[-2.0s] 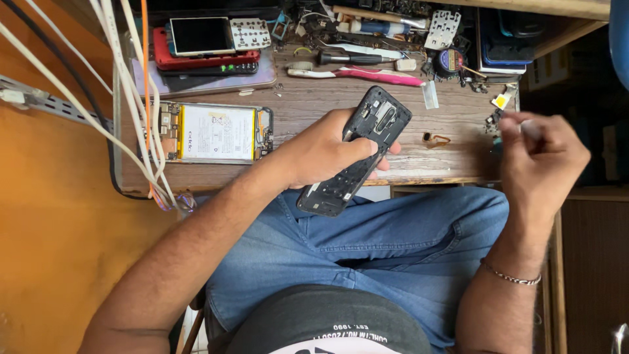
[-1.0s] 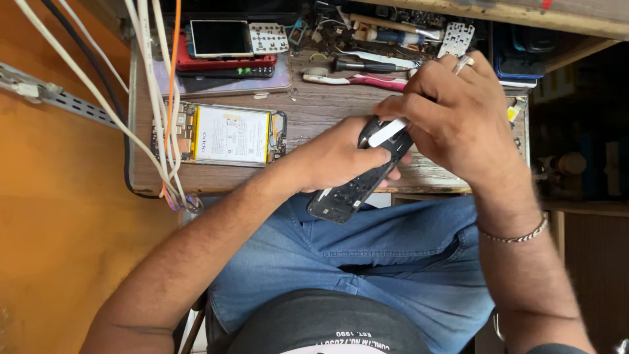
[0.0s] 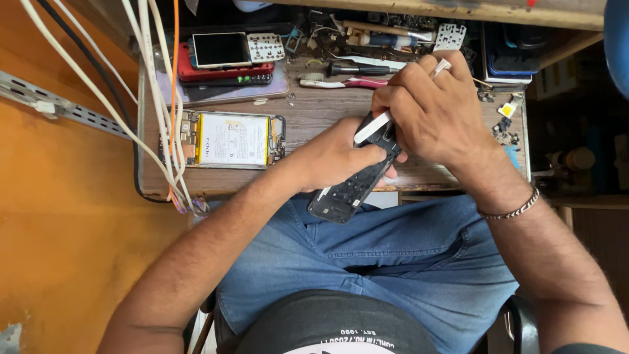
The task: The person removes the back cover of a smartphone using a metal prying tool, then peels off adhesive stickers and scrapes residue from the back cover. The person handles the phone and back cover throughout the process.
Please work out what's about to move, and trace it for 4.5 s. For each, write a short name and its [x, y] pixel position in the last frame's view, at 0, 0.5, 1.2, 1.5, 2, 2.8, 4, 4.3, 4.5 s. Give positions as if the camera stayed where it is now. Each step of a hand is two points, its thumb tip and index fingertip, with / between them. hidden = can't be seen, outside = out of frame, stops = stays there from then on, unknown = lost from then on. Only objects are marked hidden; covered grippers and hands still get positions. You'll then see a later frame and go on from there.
metal tweezers: [378, 123] [420, 121] [574, 214] [519, 135] [455, 123] [457, 128] [454, 110] stops
left hand: [383, 151]/[399, 151] [382, 157]/[400, 153] [382, 161]/[401, 162] [381, 161]/[400, 155] [380, 162]/[398, 153] stops
right hand: [382, 105]/[382, 98] [434, 108]/[429, 103] [544, 205]/[518, 193] [533, 131]/[456, 146] [422, 110]/[432, 107] [414, 113]/[428, 118] [410, 104]/[422, 105] [410, 106]/[421, 107] [414, 109]/[424, 109]

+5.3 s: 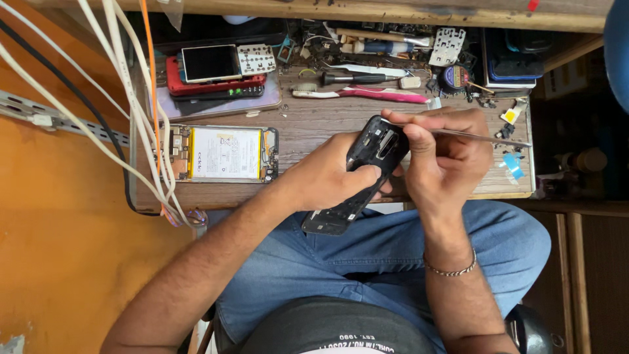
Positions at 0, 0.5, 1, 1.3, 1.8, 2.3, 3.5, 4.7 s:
metal tweezers: [462, 135] [459, 121] [457, 115] [444, 119] [464, 123] [462, 129] [456, 104] [470, 112]
right hand: [412, 123]/[428, 123] [405, 113]/[419, 119] [404, 114]/[416, 115] [404, 119]/[413, 119] [418, 119]/[429, 121] [409, 121]/[421, 123] [399, 109]/[411, 111] [410, 115]/[424, 117]

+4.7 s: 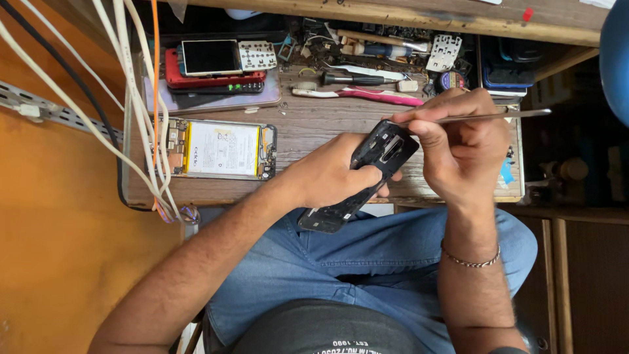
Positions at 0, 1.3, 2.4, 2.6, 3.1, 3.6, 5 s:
metal tweezers: [474, 117] [461, 124] [454, 126] [453, 125] [466, 111] [450, 88] [508, 107]
right hand: [415, 118]/[428, 120] [403, 126]/[409, 126] [405, 121]/[415, 124] [404, 123]/[415, 126] [405, 114]/[415, 115] [394, 113]/[402, 111] [448, 112]/[459, 104]

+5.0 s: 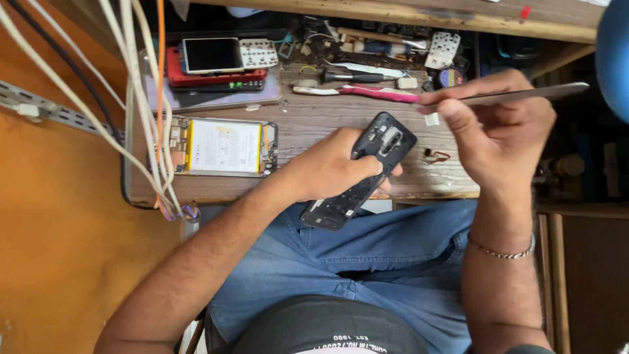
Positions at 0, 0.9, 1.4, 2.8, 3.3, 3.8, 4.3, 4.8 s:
black phone back cover: [359, 171] [361, 174] [359, 169] [356, 170] [386, 156] [348, 146] [333, 141] [337, 146]
metal tweezers: [503, 96] [506, 190] [554, 172] [479, 121] [508, 148] [450, 173] [497, 157] [499, 164]
left hand: [375, 166]/[395, 168] [376, 167]/[394, 169] [375, 163]/[395, 164] [374, 168]/[391, 168] [386, 124]/[416, 153] [380, 154]/[377, 101] [362, 144]/[360, 106] [370, 149]/[369, 110]
right hand: [443, 103]/[454, 95] [481, 174]/[500, 172] [520, 152]/[527, 160] [452, 112]/[448, 92] [453, 134]/[471, 98] [419, 145]/[440, 114] [492, 148]/[484, 115] [467, 143]/[458, 132]

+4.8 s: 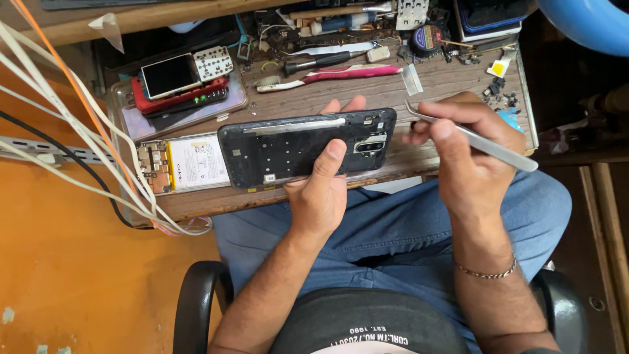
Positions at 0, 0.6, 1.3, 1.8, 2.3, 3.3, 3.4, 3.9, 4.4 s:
metal tweezers: [474, 139] [484, 115] [488, 107] [482, 111] [478, 107] [487, 112] [486, 115] [479, 122] [459, 119]
left hand: [338, 145]/[334, 104] [340, 145]/[336, 105] [344, 152]/[342, 112] [342, 151]/[342, 110] [341, 149]/[341, 110] [338, 149]/[338, 109] [338, 150]/[338, 109] [341, 149]/[341, 109] [348, 150]/[350, 110]
right hand: [434, 122]/[426, 111] [427, 116]/[434, 103] [422, 109]/[438, 112] [417, 111]/[432, 114] [417, 110]/[431, 108] [429, 115]/[440, 115] [426, 116]/[438, 117] [419, 115]/[432, 120] [399, 122]/[414, 120]

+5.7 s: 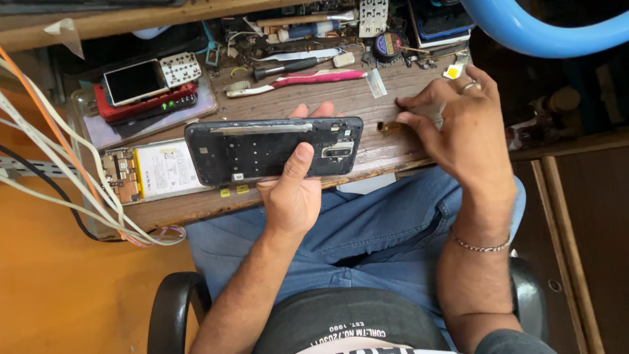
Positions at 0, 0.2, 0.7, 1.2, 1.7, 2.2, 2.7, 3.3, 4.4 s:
black phone back cover: [274, 151] [271, 150] [272, 150] [274, 149] [281, 148] [284, 147] [285, 143] [273, 147] [283, 147]
metal tweezers: [463, 88] [469, 84] [465, 86] [501, 72] [490, 80] [502, 105] [497, 144] [488, 211] [466, 122]
right hand: [396, 117]/[409, 107] [420, 107]/[429, 94] [427, 108]/[432, 105] [478, 85]/[472, 73] [443, 87]/[464, 78] [510, 86]/[462, 105] [476, 274]/[453, 249] [373, 331]/[359, 311] [497, 133]/[439, 96]

